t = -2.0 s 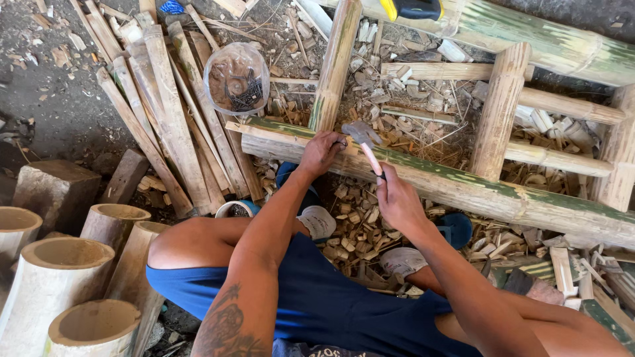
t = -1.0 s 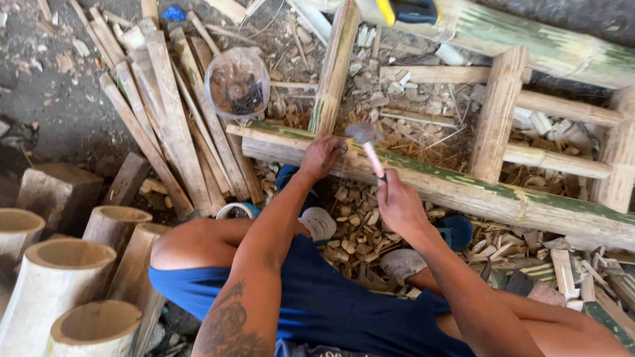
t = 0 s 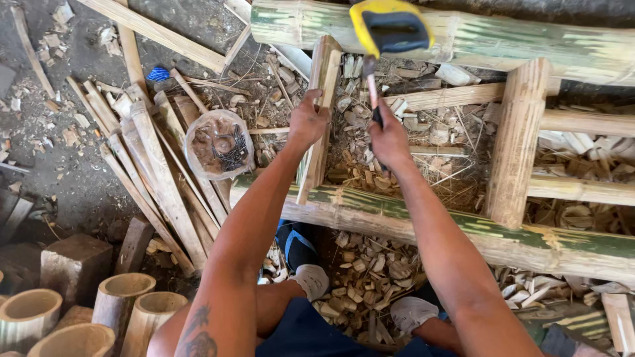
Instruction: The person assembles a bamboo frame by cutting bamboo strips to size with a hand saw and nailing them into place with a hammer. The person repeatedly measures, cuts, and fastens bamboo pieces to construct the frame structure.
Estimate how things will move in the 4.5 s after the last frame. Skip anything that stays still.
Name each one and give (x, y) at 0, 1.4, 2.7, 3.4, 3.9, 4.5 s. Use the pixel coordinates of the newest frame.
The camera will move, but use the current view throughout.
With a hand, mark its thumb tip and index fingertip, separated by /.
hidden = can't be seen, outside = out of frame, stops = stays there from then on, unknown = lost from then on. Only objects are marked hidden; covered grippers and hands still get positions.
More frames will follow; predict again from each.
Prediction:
claw hammer with orange and black handle: (374, 101) (377, 106) (385, 187) (390, 211) (391, 217) (394, 205)
short thin bamboo strip: (319, 129) (338, 112) (336, 115) (336, 110) (336, 115) (336, 108)
left hand: (321, 115)/(315, 95) (331, 167)/(339, 145) (342, 148)/(332, 145) (337, 155)/(341, 139) (338, 152)/(338, 140) (336, 148)/(337, 138)
right hand: (372, 128)/(382, 100) (369, 126)/(373, 120) (382, 191)/(377, 189) (381, 213)/(375, 207) (380, 211)/(374, 205) (373, 206)/(366, 205)

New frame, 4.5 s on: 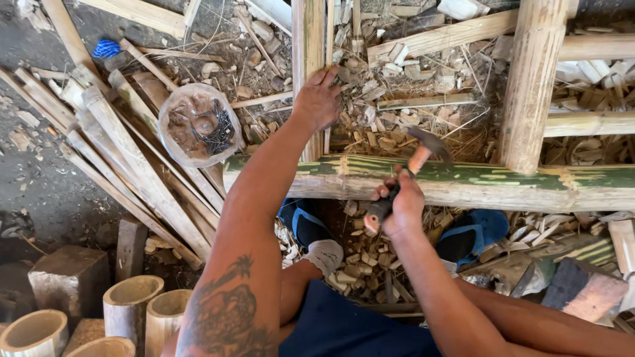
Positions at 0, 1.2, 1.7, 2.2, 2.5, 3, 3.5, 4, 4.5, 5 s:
claw hammer with orange and black handle: (409, 173) (363, 170) (365, 41) (384, 65) (382, 62) (396, 70) (440, 81) (374, 54) (423, 79) (460, 108)
left hand: (335, 116)/(333, 104) (335, 115)/(332, 108) (340, 46)/(292, 2) (340, 52)/outside (335, 46)/outside (330, 48)/outside (332, 47)/(289, 0) (335, 46)/outside (335, 47)/(290, 2) (335, 122)/(301, 75)
right hand: (386, 176)/(378, 176) (359, 176)/(354, 178) (365, 56)/(367, 62) (386, 68)/(372, 69) (383, 69)/(371, 71) (389, 76)/(380, 76) (417, 64)/(408, 61) (373, 58)/(360, 67) (414, 76)/(409, 65) (459, 110)/(447, 114)

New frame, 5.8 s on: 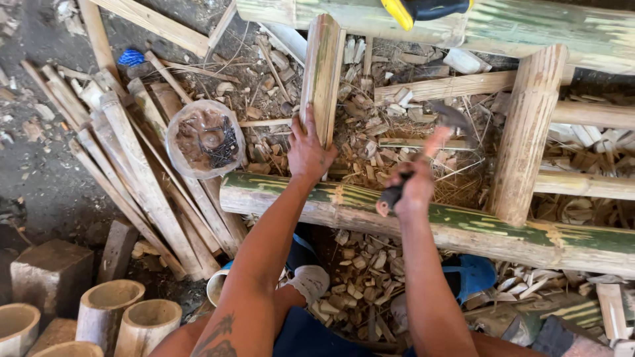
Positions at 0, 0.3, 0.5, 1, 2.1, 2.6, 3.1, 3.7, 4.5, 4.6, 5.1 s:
claw hammer with orange and black handle: (425, 154) (381, 141) (456, 170) (405, 167) (409, 194) (353, 207) (367, 178) (382, 145) stops
short thin bamboo strip: (333, 104) (334, 106) (335, 106) (334, 107) (333, 106) (331, 104) (329, 116) stops
long thin bamboo strip: hidden hidden hidden hidden hidden hidden hidden (108, 196) (134, 179) (132, 180) (101, 166)
left hand: (332, 148)/(305, 103) (334, 151)/(305, 103) (332, 151)/(305, 104) (334, 150)/(304, 105) (332, 142)/(305, 102) (329, 141)/(304, 103) (281, 168)/(282, 154) (156, 212)/(136, 216) (167, 207)/(166, 212) (162, 207)/(166, 211) (153, 209)/(150, 210)
right hand: (409, 157)/(402, 160) (378, 144)/(368, 149) (441, 173)/(429, 174) (403, 162)/(396, 160) (403, 196)/(394, 199) (353, 204)/(344, 209) (352, 165)/(351, 145) (177, 252)/(170, 245) (187, 258)/(187, 251) (188, 258)/(188, 253) (198, 254)/(196, 248)

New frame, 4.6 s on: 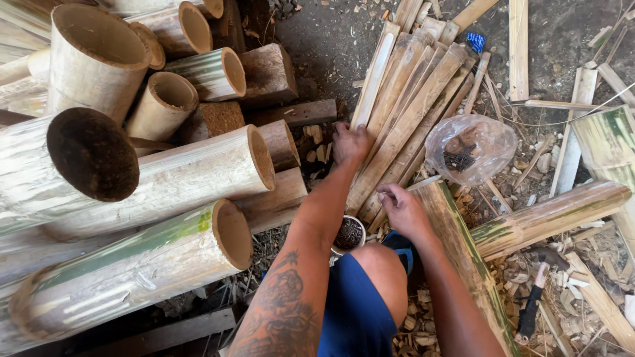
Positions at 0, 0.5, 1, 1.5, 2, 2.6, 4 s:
long thin bamboo strip: (369, 89) (383, 64) (556, 57) outside outside outside outside
left hand: (358, 127)/(348, 128) (360, 123)/(352, 118) (475, 132)/(477, 115) (605, 273)/(632, 265) (521, 317)/(522, 310) (534, 354)/(531, 344) outside
right hand: (381, 195)/(379, 189) (390, 201)/(388, 194) (459, 232)/(453, 223) (605, 354)/(597, 337) outside outside outside

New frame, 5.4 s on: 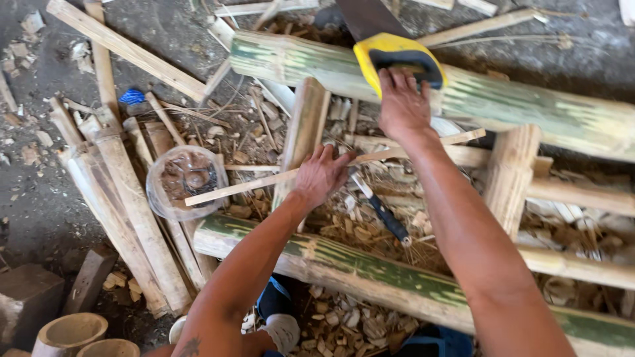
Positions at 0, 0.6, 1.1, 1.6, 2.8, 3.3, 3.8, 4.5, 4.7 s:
long thin bamboo strip: (337, 166) (226, 55) (223, 56) (222, 60) (239, 59) stops
hand saw with yellow and black handle: (399, 65) (273, 37) (250, 53) (237, 89) (268, 101) (256, 96) (273, 123) (235, 64) (276, 126)
left hand: (345, 172)/(353, 154) (232, 45)/(229, 31) (237, 46)/(237, 37) (231, 56)/(235, 46) (235, 47)/(248, 64) (237, 48)/(244, 62) (239, 54)/(244, 64) (237, 51)/(242, 57) (236, 49)/(241, 59)
right hand: (390, 104)/(385, 68) (316, 86)/(319, 77) (288, 100)/(295, 96) (271, 127)/(276, 124) (294, 139)/(297, 131) (282, 128)/(288, 115) (292, 155)/(294, 145) (265, 118)/(271, 113) (283, 145)/(287, 135)

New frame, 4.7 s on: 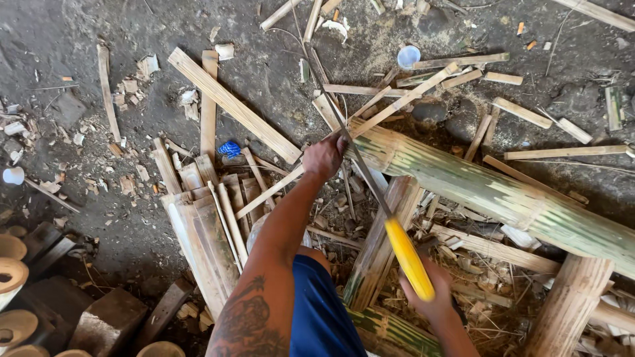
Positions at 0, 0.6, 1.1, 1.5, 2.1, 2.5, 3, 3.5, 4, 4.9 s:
long thin bamboo strip: (339, 143) (338, 141) (291, 176) (295, 178) (296, 176) (294, 175) (300, 142) (292, 162) (297, 172) (299, 173)
hand saw with yellow and black handle: (409, 258) (377, 197) (425, 262) (401, 253) (396, 233) (368, 178) (434, 247) (399, 246) (398, 247) (397, 218)
left hand: (346, 137)/(340, 137) (346, 137)/(340, 133) (333, 139)/(328, 133) (344, 134)/(344, 140) (346, 137)/(338, 141) (346, 141)/(339, 141) (313, 125)/(310, 123) (264, 171)/(267, 170) (347, 134)/(341, 145) (349, 139)/(340, 149)
right hand: (393, 253)/(397, 245) (373, 221)/(377, 214) (416, 270)/(418, 266) (394, 262)/(395, 260) (394, 255)/(396, 252) (372, 208)/(376, 204) (424, 260)/(428, 254) (393, 263)/(395, 256) (390, 262)/(393, 255) (387, 223)/(392, 212)

